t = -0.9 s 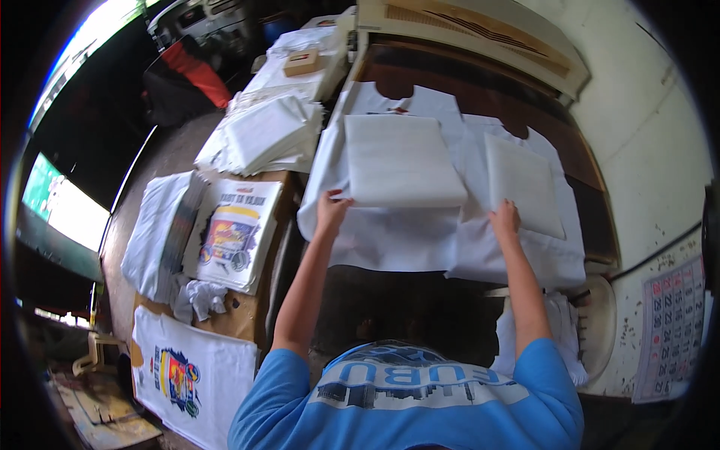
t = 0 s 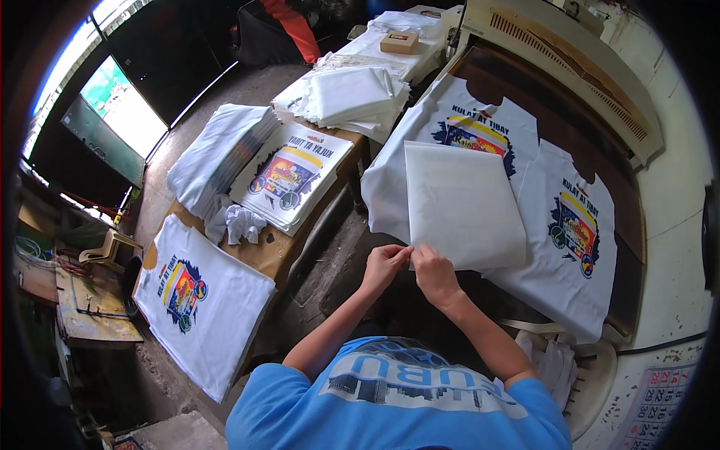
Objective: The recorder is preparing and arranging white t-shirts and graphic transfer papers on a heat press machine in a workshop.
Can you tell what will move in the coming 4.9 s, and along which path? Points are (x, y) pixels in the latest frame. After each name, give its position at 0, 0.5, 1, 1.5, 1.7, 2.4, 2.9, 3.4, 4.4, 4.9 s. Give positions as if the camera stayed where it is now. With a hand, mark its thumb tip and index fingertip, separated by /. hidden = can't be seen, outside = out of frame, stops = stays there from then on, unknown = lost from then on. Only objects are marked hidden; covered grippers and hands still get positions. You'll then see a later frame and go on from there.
white transfer paper sheet: (464, 206) (452, 203) (342, 120) (332, 38) (338, 56) (353, 92) stops
white printed t-shirt panel: (568, 242) (568, 242) (568, 242) (568, 242) (568, 242) (568, 242) (568, 242) (568, 242) (608, 307) (583, 128)
left hand: (408, 249)/(410, 255) (396, 236)/(397, 241) (279, 197)/(290, 200) (275, 251)/(247, 264) (278, 250)/(247, 267) (279, 248)/(249, 266) (281, 257)/(251, 255) (348, 271)/(350, 262) (495, 289)/(492, 290) outside
right hand: (418, 261)/(418, 260) (457, 248)/(439, 246) (338, 100)/(343, 98) (333, 34)/(336, 31) (345, 69)/(352, 67) (356, 120)/(357, 127) (316, 247)/(316, 250) (399, 296)/(399, 297) (614, 356)/(616, 349) (704, 228)/(704, 220)

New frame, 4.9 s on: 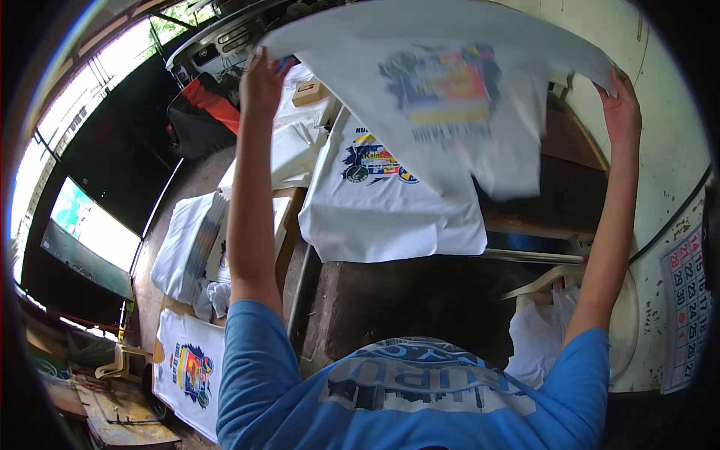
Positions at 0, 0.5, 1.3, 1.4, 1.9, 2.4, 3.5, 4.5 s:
white printed t-shirt panel: (441, 84) (384, 143) (390, 181) (391, 181) (391, 193) (404, 308) (219, 434) (152, 377)
left hand: (265, 57)/(272, 51) (277, 197)/(281, 195) (314, 249)/(320, 252) (315, 249)/(322, 251) (302, 263)/(307, 267) (344, 392)/(336, 388) unknown
right hand: (613, 79)/(610, 73) (505, 187)/(503, 190) (491, 239)/(494, 245) (491, 239)/(494, 245) (505, 255)/(510, 257) (507, 356)/(512, 354) (130, 261)/(133, 262) (173, 303)/(176, 303)

